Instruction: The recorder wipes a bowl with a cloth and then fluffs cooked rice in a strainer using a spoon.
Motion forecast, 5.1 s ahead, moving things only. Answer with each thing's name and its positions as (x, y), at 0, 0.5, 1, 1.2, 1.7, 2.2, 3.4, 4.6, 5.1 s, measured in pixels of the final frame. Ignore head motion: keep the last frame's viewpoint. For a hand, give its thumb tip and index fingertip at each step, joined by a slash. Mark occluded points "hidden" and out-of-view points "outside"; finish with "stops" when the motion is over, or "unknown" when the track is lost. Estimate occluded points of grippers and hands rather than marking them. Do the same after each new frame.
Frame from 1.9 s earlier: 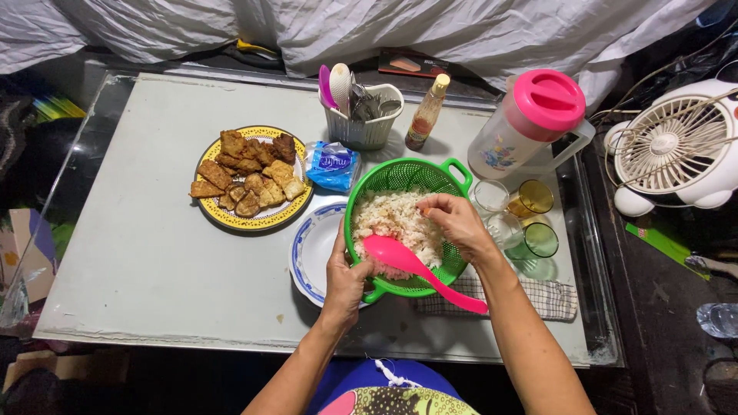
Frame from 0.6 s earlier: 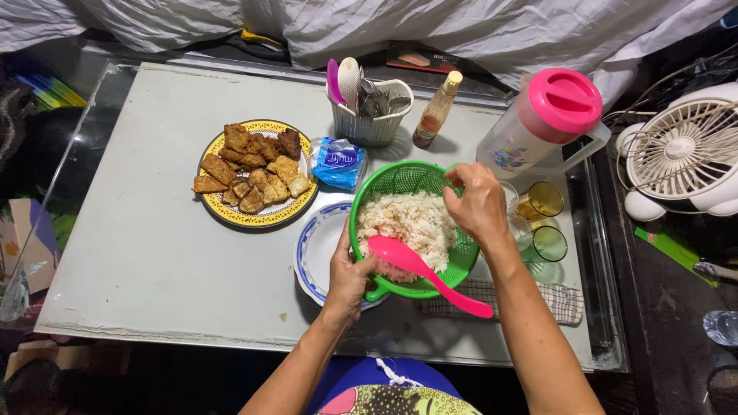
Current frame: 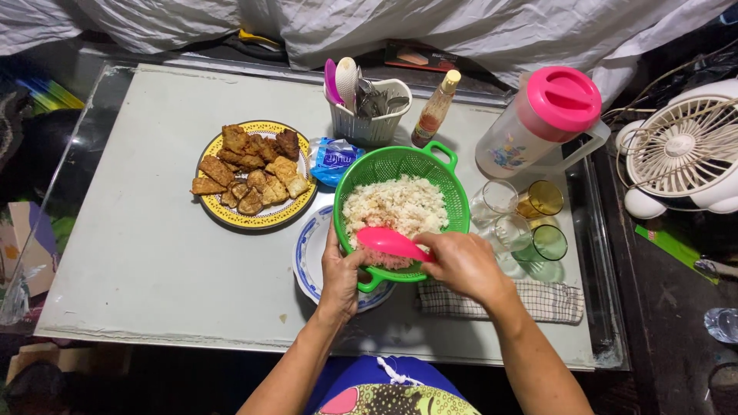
green plastic strainer of cooked rice: (401, 214) (402, 219) (410, 223) (404, 224) (417, 228) (416, 224) (403, 213) stops
pink plastic rice spoon: (415, 251) (417, 232) (434, 214) (439, 223) (426, 218) (424, 228) (433, 254) (432, 235) (438, 225)
left hand: (366, 263)/(335, 215) (368, 266)/(335, 212) (375, 270)/(344, 211) (370, 269)/(339, 216) (379, 270)/(352, 214) (376, 269)/(349, 213) (369, 264)/(336, 210) stops
right hand: (426, 266)/(422, 251) (429, 237)/(409, 224) (444, 221)/(429, 208) (453, 229)/(432, 215) (433, 229)/(419, 207) (437, 235)/(414, 218) (458, 270)/(431, 252) (457, 259)/(425, 233) (462, 246)/(433, 224)

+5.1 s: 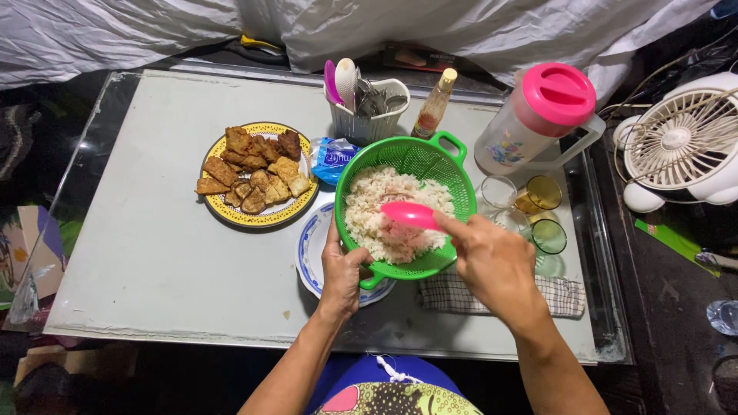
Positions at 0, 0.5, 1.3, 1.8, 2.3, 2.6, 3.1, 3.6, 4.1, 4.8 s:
green plastic strainer of cooked rice: (406, 209) (400, 207) (396, 208) (400, 208) (398, 208) (397, 208) (391, 202) (374, 194) (355, 198) (380, 204)
pink plastic rice spoon: (436, 220) (440, 227) (454, 200) (447, 198) (439, 195) (443, 197) (440, 190) (445, 190) (439, 190) (425, 202)
left hand: (370, 259)/(339, 205) (367, 257)/(335, 205) (365, 258)/(328, 205) (366, 259)/(333, 205) (365, 258)/(331, 203) (365, 259)/(331, 204) (367, 257)/(322, 201) (362, 243)/(319, 217) (321, 205)/(300, 199) (333, 211)/(320, 194)
right hand: (460, 240)/(431, 219) (461, 247)/(435, 224) (475, 221)/(450, 200) (469, 218)/(440, 197) (458, 208)/(436, 195) (463, 219)/(438, 198) (457, 207)/(435, 186) (428, 215)/(429, 206) (446, 208)/(438, 186) (442, 229)/(425, 199)

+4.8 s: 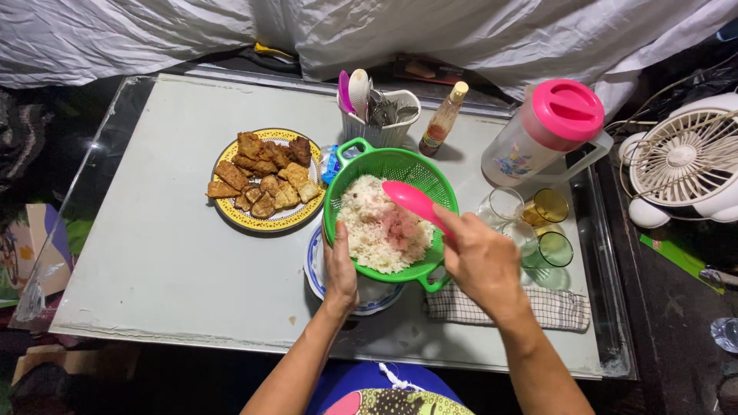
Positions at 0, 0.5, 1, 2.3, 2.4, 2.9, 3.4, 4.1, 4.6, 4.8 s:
green plastic strainer of cooked rice: (390, 214) (396, 226) (408, 233) (413, 234) (416, 237) (423, 246) (430, 232) (428, 228) (436, 242) (428, 251)
pink plastic rice spoon: (434, 213) (425, 236) (445, 225) (461, 234) (472, 230) (468, 238) (462, 254) stops
white bowl stack with blue patterned rim: (355, 263) (355, 263) (355, 263) (355, 263) (355, 263) (355, 263) (355, 263) (354, 266) (317, 271) (318, 273)
left hand: (344, 221)/(331, 203) (350, 225)/(337, 204) (362, 227)/(353, 205) (373, 234)/(360, 213) (374, 235)/(359, 213) (381, 238)/(371, 215) (385, 222)/(370, 199) (331, 265)/(311, 251) (292, 270)/(280, 260) (292, 270)/(268, 248)
right hand: (450, 241)/(434, 211) (447, 253)/(420, 234) (464, 248)/(443, 226) (473, 255)/(454, 236) (487, 253)/(470, 235) (473, 249)/(466, 233) (485, 248)/(489, 215) (474, 252)/(482, 229) (480, 264)/(488, 242) (473, 268)/(480, 246)

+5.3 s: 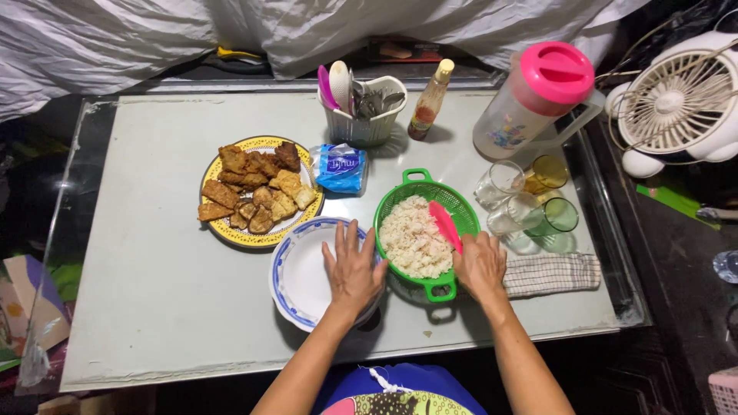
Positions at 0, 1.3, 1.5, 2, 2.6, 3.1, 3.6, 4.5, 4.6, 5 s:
pink plastic rice spoon: (457, 240) (449, 234) (444, 234) (470, 232) (444, 238) (447, 231) (453, 231) (436, 241) (433, 238) (424, 243)
left hand: (385, 260)/(374, 230) (414, 282)/(378, 222) (414, 281)/(376, 222) (415, 281)/(376, 222) (416, 283)/(380, 224) (418, 284)/(378, 225) (415, 285)/(379, 225) (415, 281)/(377, 222) stops
right hand: (456, 252)/(464, 246) (435, 250)/(431, 237) (433, 247)/(424, 231) (459, 251)/(444, 234) (441, 260)/(428, 241) (454, 256)/(438, 238) (462, 256)/(443, 244) (439, 264)/(427, 255) (437, 263)/(424, 246) (420, 271)/(415, 245)

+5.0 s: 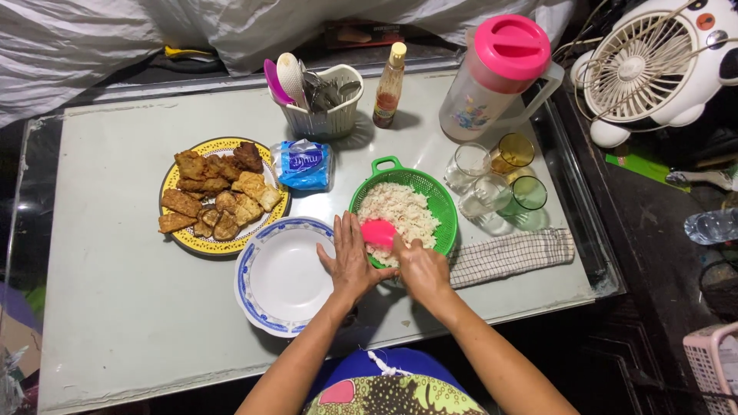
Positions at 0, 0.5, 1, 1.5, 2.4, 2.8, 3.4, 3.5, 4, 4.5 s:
pink plastic rice spoon: (397, 242) (416, 244) (424, 248) (444, 234) (422, 237) (431, 228) (431, 230) (433, 227) (416, 234) (429, 227)
right hand: (402, 263)/(396, 238) (429, 261)/(411, 244) (437, 270)/(423, 251) (458, 251)/(438, 240) (433, 246)/(418, 242) (441, 239)/(424, 233) (443, 239)/(427, 235) (444, 236)/(429, 233) (419, 251)/(415, 241) (432, 235)/(425, 237)

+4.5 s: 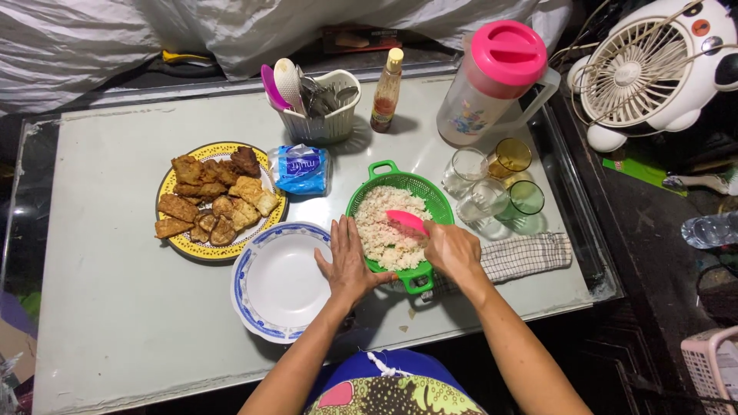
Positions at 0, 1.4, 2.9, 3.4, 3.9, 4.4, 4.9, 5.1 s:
pink plastic rice spoon: (427, 229) (420, 232) (437, 239) (441, 227) (450, 229) (451, 239) (442, 250) (444, 242)
right hand: (429, 237)/(423, 239) (421, 245)/(410, 234) (449, 249)/(433, 245) (451, 235)/(435, 226) (463, 240)/(445, 232) (465, 248)/(451, 249) (452, 264)/(441, 259) (454, 253)/(441, 246)

